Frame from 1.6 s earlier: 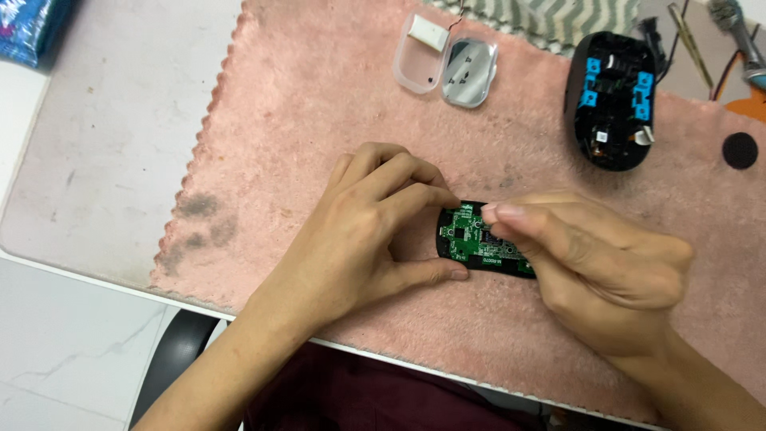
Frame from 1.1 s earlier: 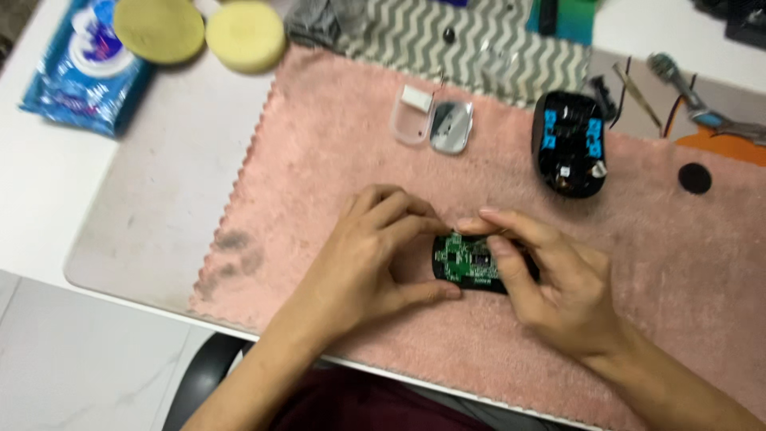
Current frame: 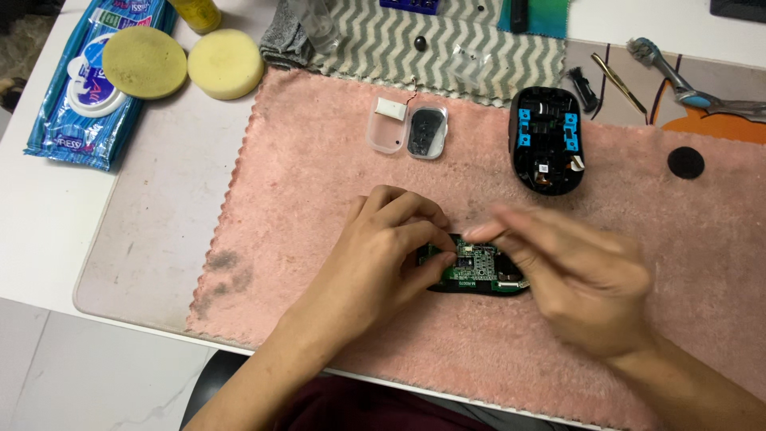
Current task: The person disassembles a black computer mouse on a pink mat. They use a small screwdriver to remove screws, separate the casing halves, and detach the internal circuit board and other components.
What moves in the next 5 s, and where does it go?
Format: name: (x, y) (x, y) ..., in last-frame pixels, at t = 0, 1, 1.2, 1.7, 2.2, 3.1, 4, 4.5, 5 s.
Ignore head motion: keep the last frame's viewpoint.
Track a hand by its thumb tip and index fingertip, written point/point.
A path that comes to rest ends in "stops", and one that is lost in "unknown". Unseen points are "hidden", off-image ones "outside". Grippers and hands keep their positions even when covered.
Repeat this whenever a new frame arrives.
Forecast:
black mouse bottom shell: (476, 266) (469, 266) (465, 267) (451, 268) (447, 268) (441, 274) (446, 278) (446, 277) (453, 284)
green circuit board: (474, 265) (465, 265) (456, 265) (442, 269) (437, 270) (430, 276) (433, 276) (436, 279) (443, 284)
small silver screwdriver: hidden (524, 249) (484, 270) (464, 261) (457, 263) (416, 266) hidden hidden hidden
left hand: (454, 261)/(451, 252) (399, 238)/(401, 217) (432, 307)/(428, 233) (429, 300)/(417, 212) (427, 299)/(415, 212) (428, 302)/(413, 212) (425, 303)/(418, 243) (428, 302)/(420, 263) (431, 272)/(425, 259)
right hand: (495, 244)/(498, 212) (505, 255)/(527, 243) (469, 274)/(483, 262) (448, 261)/(459, 252) (445, 262)/(454, 250) (422, 265)/(429, 256) (416, 268)/(410, 240) (431, 262)/(404, 238) (440, 259)/(416, 224)

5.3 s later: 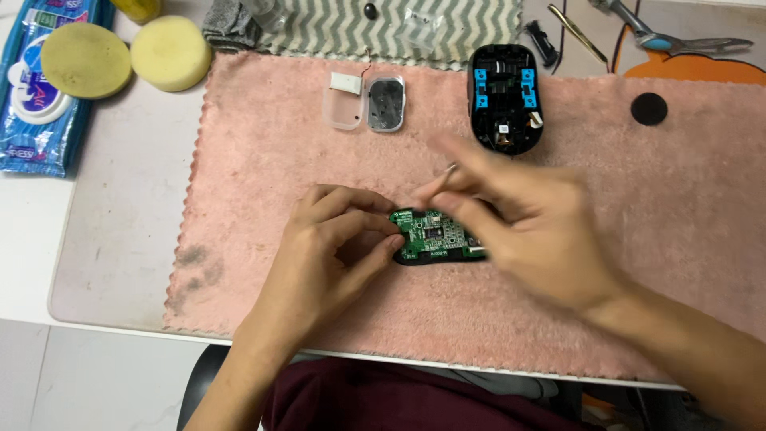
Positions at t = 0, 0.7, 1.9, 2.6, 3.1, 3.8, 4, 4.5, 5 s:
black mouse bottom shell: (449, 236) (452, 226) (437, 221) (440, 227) (443, 230) stops
green circuit board: (440, 236) (444, 226) (425, 216) (424, 219) (424, 222) (432, 224) (433, 226) (430, 226) (397, 197)
small silver screwdriver: (440, 186) (503, 159) (462, 217) (462, 216) (466, 219) (479, 204) (488, 199) (469, 214) (483, 207)
left hand: (400, 240)/(400, 232) (353, 101)/(338, 100) (432, 250)/(433, 228) (431, 252)/(430, 237) (430, 254)/(427, 241) (437, 258)/(424, 213) (439, 260)/(425, 208) (436, 258)/(417, 208) (385, 213)/(364, 151)
right hand: (443, 210)/(436, 139) (494, 175)/(508, 110) (450, 217)/(454, 213) (453, 221)/(460, 214) (456, 225)/(461, 220) (470, 205)/(467, 205) (482, 195)/(477, 200) (461, 222)/(459, 208) (473, 207)/(476, 208)

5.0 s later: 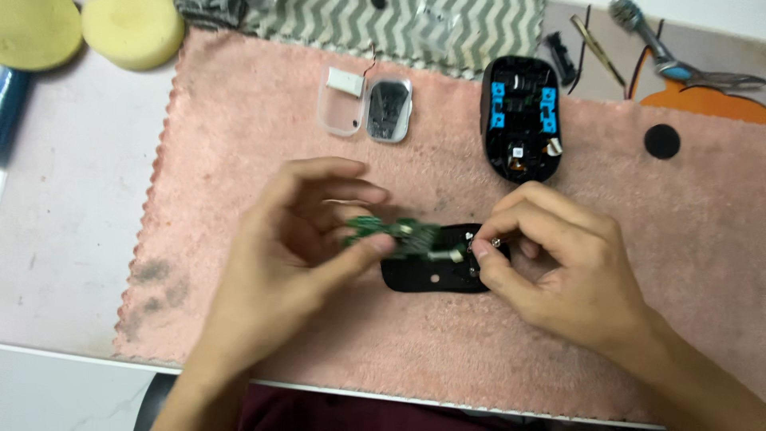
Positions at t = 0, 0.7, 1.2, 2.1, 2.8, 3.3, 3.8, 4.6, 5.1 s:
green circuit board: (405, 238) (441, 297) (458, 271) (416, 276) (455, 237) (521, 221) (516, 224) (513, 259) (741, 210)
small silver screwdriver: (491, 243) (508, 342) (531, 324) hidden hidden (583, 263) (580, 267) (708, 268) outside
small black, blue and red switch piece: hidden hidden hidden (434, 263) (362, 177) (345, 77) stops
left hand: (386, 249)/(365, 175) (437, 269)/(423, 183) (404, 213)/(431, 183) (425, 330)/(403, 270) (365, 214)/(350, 160) (347, 105)/(350, 54) (323, 86)/(361, 74) (490, 301)/(487, 254) (465, 309)/(476, 265)
right hand: (479, 241)/(483, 244) (451, 366)/(469, 310) (475, 329)/(484, 297) (472, 289)/(447, 289) (498, 283)/(474, 249) (566, 265)/(530, 232) (557, 274)/(529, 240) (560, 291)/(496, 289) outside/(761, 239)

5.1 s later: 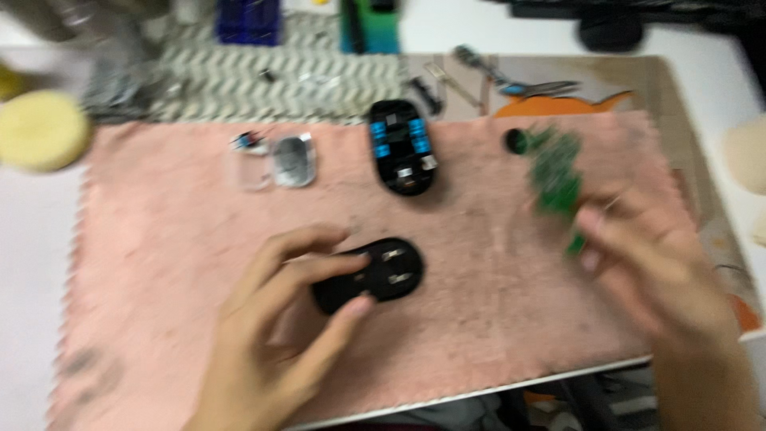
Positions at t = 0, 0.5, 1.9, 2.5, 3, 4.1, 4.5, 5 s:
green circuit board: (555, 180) (618, 129) hidden hidden hidden hidden hidden hidden
small silver screwdriver: (606, 210) hidden (447, 280) (441, 281) (439, 286) stops
left hand: (363, 304)/(363, 266) (350, 293)/(344, 264) (350, 309)/(316, 280) (350, 307)/(319, 279) (351, 308)/(320, 280) (349, 306)/(339, 288) stops
right hand: (587, 223)/(574, 197) (639, 143)/(638, 102) (435, 271)/(435, 276) (432, 285)/(449, 248) (429, 293)/(441, 285) (432, 286)/(439, 286) (428, 284)/(435, 289) (447, 282)/(430, 292)

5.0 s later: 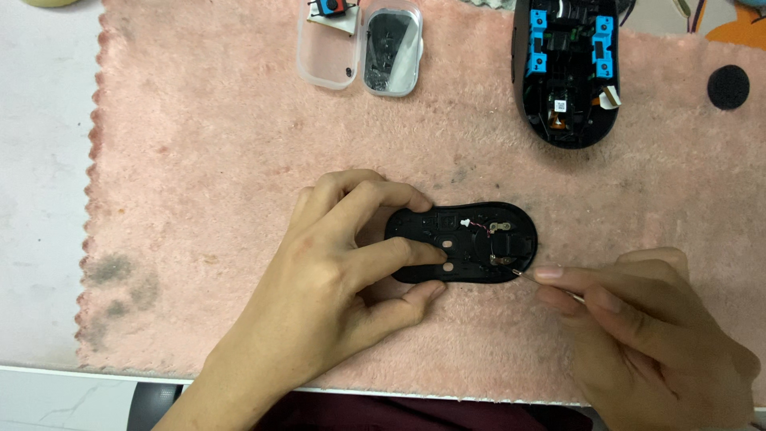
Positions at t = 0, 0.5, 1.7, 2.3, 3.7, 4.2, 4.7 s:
small silver screwdriver: (567, 292) (513, 267) (534, 270) (546, 272) (570, 270) (561, 271) (559, 271)
right hand: (576, 281)/(552, 291) (528, 293)/(537, 271) (517, 273)/(545, 240) (540, 257)/(540, 239) (569, 262)/(602, 258) (556, 261)/(587, 258) (536, 265)/(575, 257)

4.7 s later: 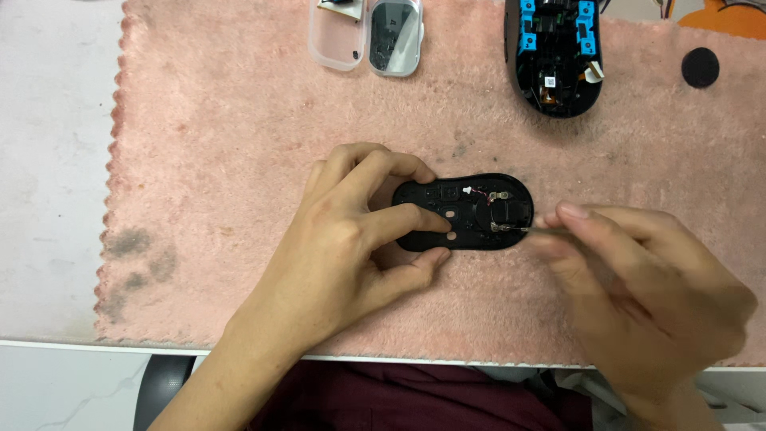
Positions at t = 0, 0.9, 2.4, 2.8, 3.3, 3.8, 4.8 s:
small silver screwdriver: (551, 231) (556, 226) (566, 228) (570, 232) (563, 230) (580, 225) (577, 198)
left hand: (448, 258)/(445, 234) (451, 259)/(445, 234) (456, 254)/(440, 234) (510, 260)/(482, 219) (505, 229)/(490, 226) (493, 226)/(483, 223) (483, 230)/(494, 224)
right hand: (529, 229)/(564, 217) (540, 216)/(565, 195) (561, 214)/(611, 217) (577, 222)/(612, 227) (571, 216)/(601, 224) (591, 212)/(630, 218) (571, 191)/(607, 180)

